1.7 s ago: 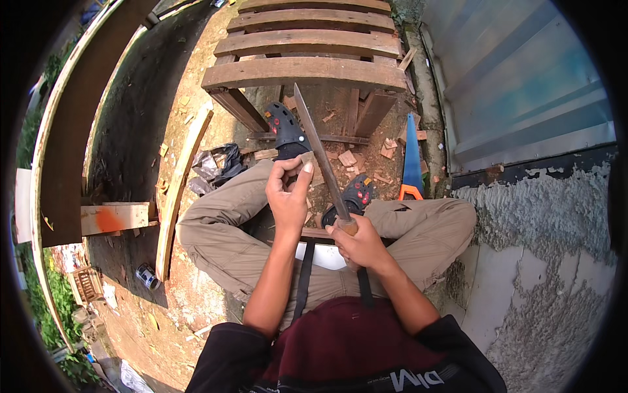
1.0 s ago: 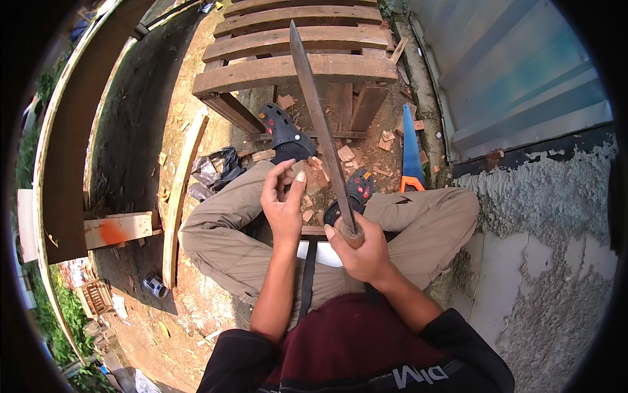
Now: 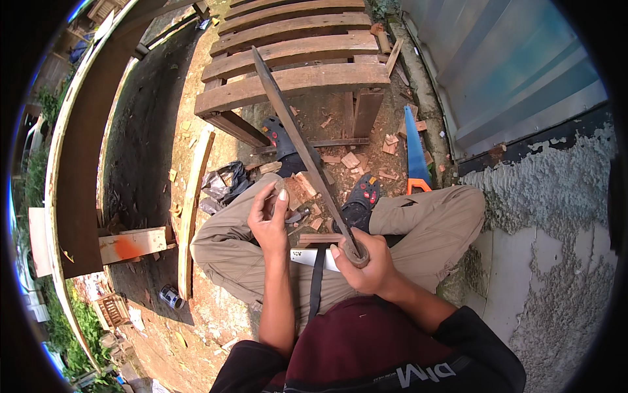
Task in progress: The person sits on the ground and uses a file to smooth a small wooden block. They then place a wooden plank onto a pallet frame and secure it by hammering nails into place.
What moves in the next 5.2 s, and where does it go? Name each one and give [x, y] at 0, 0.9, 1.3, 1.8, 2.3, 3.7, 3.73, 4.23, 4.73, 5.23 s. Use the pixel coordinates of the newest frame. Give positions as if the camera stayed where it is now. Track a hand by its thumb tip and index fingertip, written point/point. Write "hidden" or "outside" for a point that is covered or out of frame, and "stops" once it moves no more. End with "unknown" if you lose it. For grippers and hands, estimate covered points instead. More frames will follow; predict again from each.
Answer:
machete with wooden handle: [305, 157] [347, 181] [329, 160] [302, 200] [301, 206] [282, 201] [278, 204] [296, 217] [290, 219] [285, 209]
notched wooden block: [302, 183] [302, 187] [303, 189] [310, 193] [304, 198] [300, 202] [301, 203] [299, 200] [301, 203] [301, 206]
left hand: [283, 193]/[275, 184] [282, 193]/[272, 181] [286, 198]/[278, 187] [285, 205]/[276, 194] [278, 212]/[269, 202] [277, 222]/[269, 213] [277, 222]/[269, 213] [273, 218]/[264, 211] [275, 222]/[268, 217] [279, 225]/[271, 223]
right hand: [333, 250]/[346, 254] [346, 264]/[354, 261] [338, 259]/[343, 250] [337, 254]/[346, 251] [340, 255]/[343, 247] [332, 268]/[336, 261] [332, 270]/[337, 263] [334, 270]/[340, 265] [334, 266]/[338, 258] [337, 261]/[344, 257]

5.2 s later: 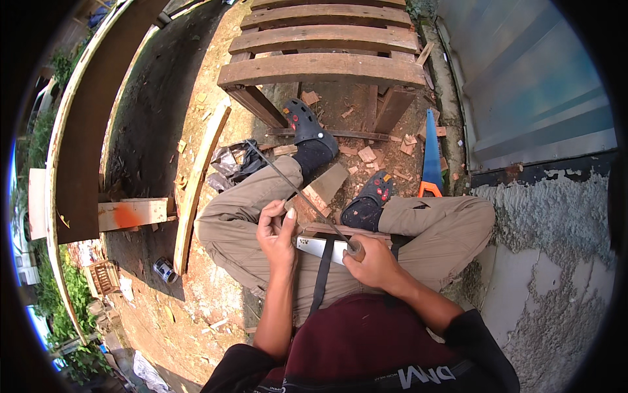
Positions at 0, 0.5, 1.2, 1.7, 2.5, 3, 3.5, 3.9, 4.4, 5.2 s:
machete with wooden handle: [300, 196] [265, 218] [284, 214] [255, 225] [270, 200] [296, 209] [310, 205] [308, 208] [292, 211] [261, 216]
notched wooden block: [317, 195] [317, 192] [316, 199] [320, 196] [321, 191] [319, 191] [317, 193] [317, 194] [309, 190] [306, 189]
left hand: [292, 211]/[284, 208] [285, 214]/[276, 211] [294, 216]/[285, 213] [290, 216]/[283, 213] [291, 213]/[286, 211] [282, 211]/[278, 209] [284, 212]/[278, 210] [284, 212]/[278, 209] [269, 206]/[265, 203] [265, 209]/[260, 206]
right hand: [347, 254]/[354, 251] [337, 268]/[344, 258] [341, 265]/[348, 257] [338, 270]/[341, 258] [341, 260]/[346, 252] [346, 263]/[349, 258] [352, 254]/[358, 247] [351, 254]/[357, 247] [347, 266]/[353, 255] [329, 267]/[336, 254]

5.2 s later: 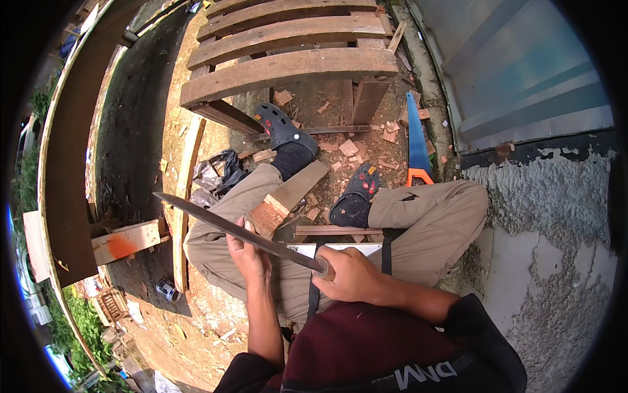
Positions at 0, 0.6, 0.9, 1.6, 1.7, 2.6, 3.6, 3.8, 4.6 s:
machete with wooden handle: [243, 234] [279, 201] [253, 198] [305, 179] [338, 158] [344, 192] [292, 191] [309, 194] [397, 177]
notched wooden block: [286, 197] [292, 198] [293, 200] [288, 200] [287, 200] [286, 196] [284, 195] [279, 194] [283, 173]
left hand: [247, 225]/[242, 222] [261, 219]/[257, 217] [270, 220]/[264, 218] [276, 208]/[272, 208] [277, 210]/[272, 208] [267, 204]/[263, 203] [257, 207]/[253, 206] [251, 204]/[249, 201] [243, 169]/[234, 158]
right hand: [318, 276]/[324, 261] [322, 252]/[328, 244] [319, 260]/[326, 256] [336, 250]/[345, 251] [338, 252]/[346, 252] [334, 254]/[342, 248] [327, 260]/[339, 253] [322, 263]/[334, 259] [408, 208]/[420, 207]

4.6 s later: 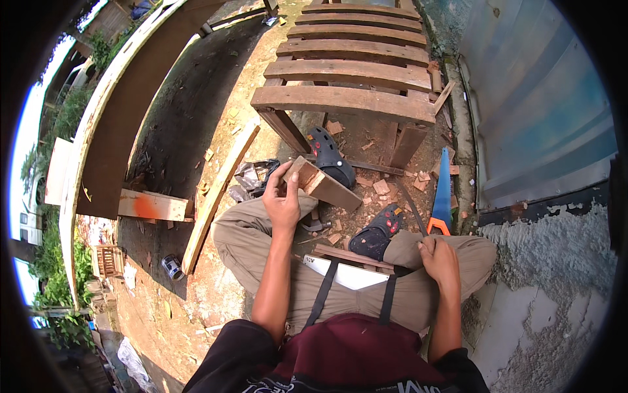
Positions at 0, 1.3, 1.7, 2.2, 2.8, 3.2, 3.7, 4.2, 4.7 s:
machete with wooden handle: [416, 214] [406, 208] [406, 208] [406, 208] [406, 208] [415, 204] [414, 207] [417, 202] [406, 198]
notched wooden block: [322, 186] [312, 215] [312, 278] [348, 287] [350, 196] [352, 183] [336, 176] [349, 176] [354, 194]
left hand: [290, 172]/[284, 161] [211, 105]/[250, 100] [139, 210]/[165, 166] [171, 238]/[183, 146] [349, 149]/[330, 110] [353, 196]/[340, 162] [331, 194]/[311, 158] [345, 194]/[325, 161] [353, 221]/[337, 183]
right hand: [420, 246]/[431, 248] [352, 267]/[341, 230] [387, 295]/[321, 282] [407, 279]/[328, 322] [411, 177]/[407, 190] [423, 220]/[434, 212] [427, 218]/[433, 219] [427, 222]/[432, 217] [398, 253]/[406, 257]

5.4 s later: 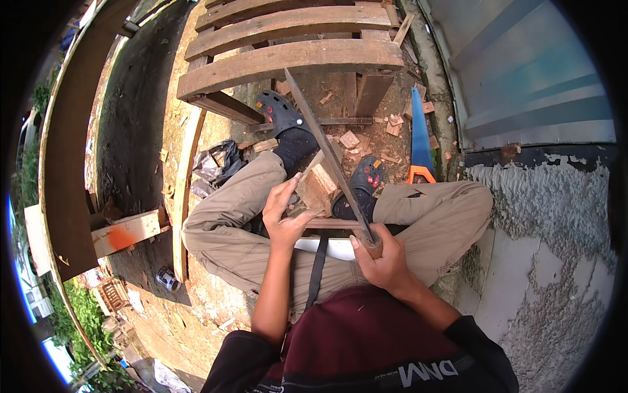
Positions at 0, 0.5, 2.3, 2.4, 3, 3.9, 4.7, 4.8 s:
machete with wooden handle: [332, 160] [359, 174] [317, 154] [320, 148] [320, 172] [267, 149] [243, 226] [293, 199]
notched wooden block: [320, 181] [322, 171] [318, 169] [316, 172] [315, 162] [308, 175] [304, 192] [304, 190]
left hand: [319, 209]/[295, 177] [323, 200]/[298, 165] [310, 195]/[288, 162] [307, 199]/[286, 166] [310, 188]/[285, 155] [286, 197]/[271, 179] [278, 219]/[269, 207] [280, 220]/[270, 207]
right hand: [352, 243]/[359, 229] [361, 250]/[369, 240] [339, 236]/[348, 229] [338, 239]/[347, 231] [341, 232]/[353, 225] [329, 244]/[338, 231] [323, 270]/[332, 251] [334, 256]/[341, 240]

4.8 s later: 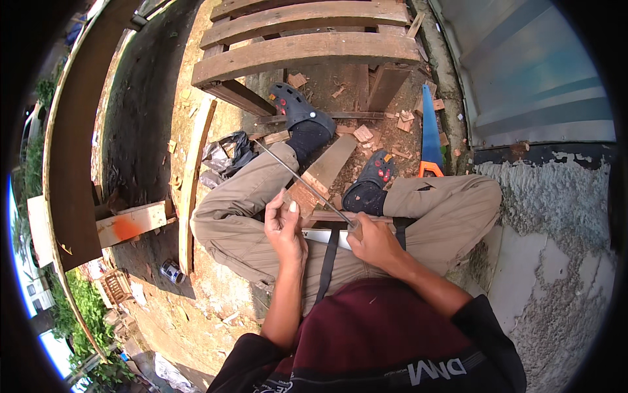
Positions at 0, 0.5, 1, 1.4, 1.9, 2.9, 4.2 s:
machete with wooden handle: [306, 186] [296, 186] [277, 200] [271, 206] [305, 188] [273, 209] [321, 188]
right hand: [346, 243]/[354, 227] [348, 235]/[354, 223] [349, 249]/[354, 232] [347, 248]/[352, 232] [352, 239]/[358, 223] [346, 249]/[351, 233] [360, 236]/[365, 222]

